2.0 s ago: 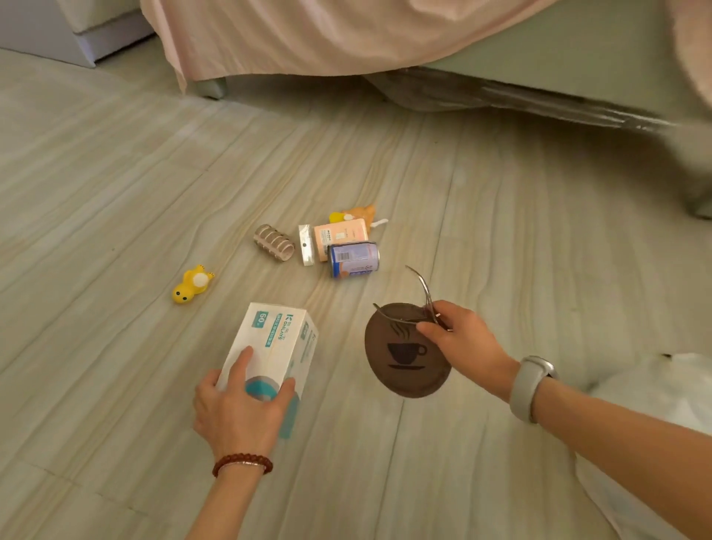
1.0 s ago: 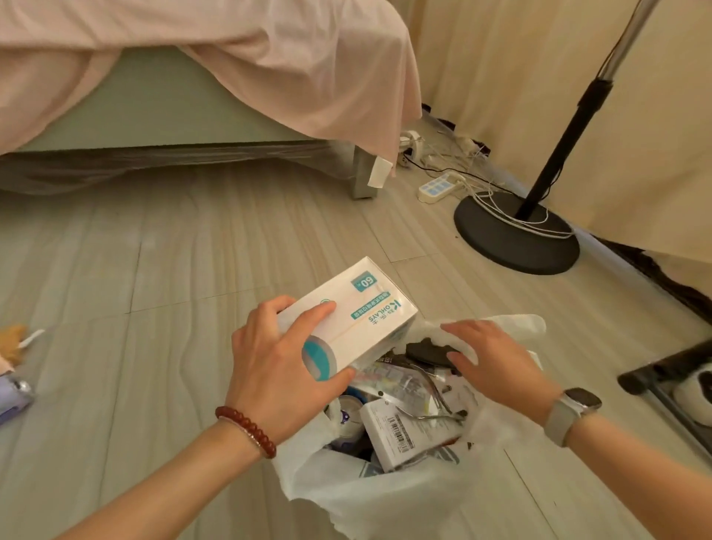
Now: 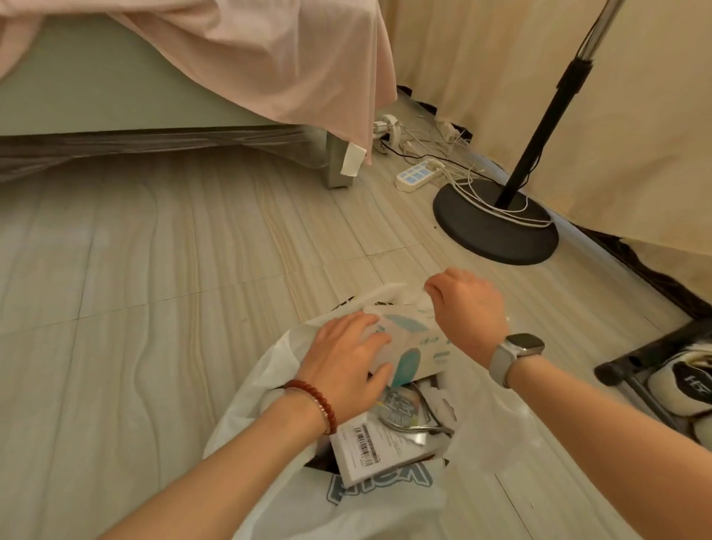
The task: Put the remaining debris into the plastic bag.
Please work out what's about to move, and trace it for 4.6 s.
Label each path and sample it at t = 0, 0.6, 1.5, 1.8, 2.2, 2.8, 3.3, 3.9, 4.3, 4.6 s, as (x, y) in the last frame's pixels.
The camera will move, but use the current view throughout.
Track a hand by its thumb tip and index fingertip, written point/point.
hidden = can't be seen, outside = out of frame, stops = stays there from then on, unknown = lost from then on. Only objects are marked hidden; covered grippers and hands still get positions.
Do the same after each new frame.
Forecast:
white and teal box: (405, 345) (383, 323) stops
small yellow toy: outside outside outside outside outside (326, 362) (390, 362) stops
blue and lavender can: outside outside outside outside (103, 387) (396, 362) (442, 365) hidden hidden hidden
left hand: (392, 361)/(388, 337) outside outside outside outside (340, 361)/(337, 314) (395, 360)/(389, 330) (345, 358)/(341, 343) outside outside
right hand: (434, 280)/(427, 283) (52, 421)/(40, 400) outside outside (14, 440)/(40, 371) (381, 378)/(400, 338) (462, 376)/(464, 362) (397, 344)/(392, 341) (102, 376)/(95, 345) outside

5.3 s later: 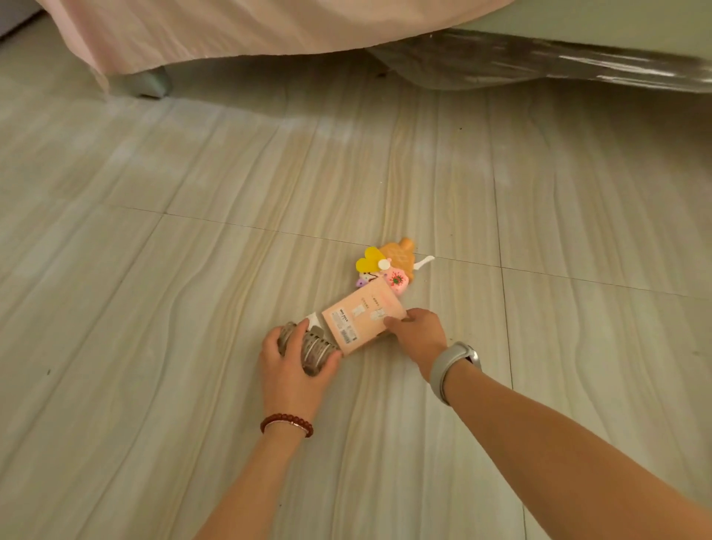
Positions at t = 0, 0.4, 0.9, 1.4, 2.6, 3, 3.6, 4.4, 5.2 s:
beige hair claw clip: (308, 349) (418, 344) outside outside outside stops
flat peach packet: (362, 315) (522, 333) outside outside hidden hidden outside stops
orange dessert-shaped ornament: (387, 265) (387, 265) (387, 265) (387, 265) (387, 265) (389, 265) (606, 347) outside outside
left hand: (337, 354)/(308, 319) (473, 359)/(417, 310) outside outside (426, 335)/(408, 287) (427, 282)/(407, 256) (672, 384)/(609, 312) outside outside
right hand: (387, 318)/(389, 321) (565, 333)/(561, 336) outside outside (521, 454)/(543, 377) (513, 455)/(538, 376) (660, 438)/(633, 405) outside outside

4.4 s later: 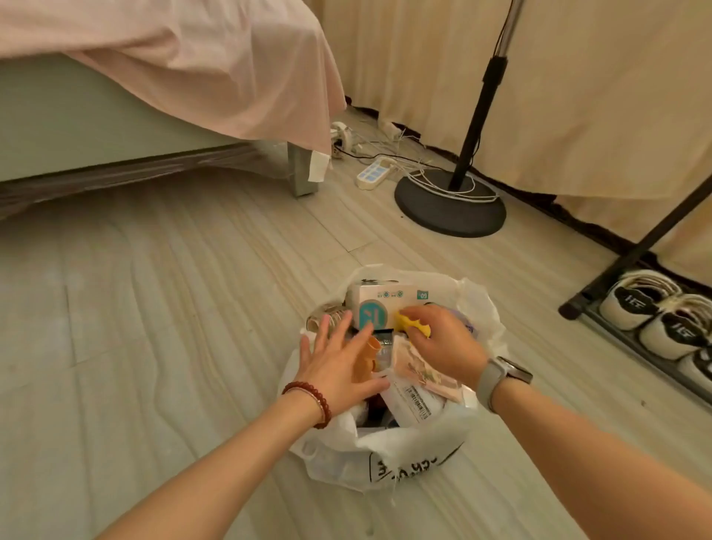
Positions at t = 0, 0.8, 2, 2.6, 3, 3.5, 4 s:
orange dessert-shaped ornament: (367, 356) (373, 317) hidden hidden hidden hidden hidden
white plastic bag: (389, 384) (375, 380) (370, 378) (316, 368) (286, 397) (280, 399) (293, 386)
left hand: (390, 378)/(370, 316) (279, 376)/(288, 354) (281, 268)/(274, 302) (166, 170)/(183, 204) (117, 221)/(145, 246) (108, 254)/(78, 233) (235, 383)/(189, 395)
right hand: (408, 323)/(399, 306) (393, 291)/(381, 281) (431, 280)/(430, 292) (383, 188)/(375, 207) (286, 255)/(278, 266) (285, 420)/(250, 371) (308, 344)/(313, 347)

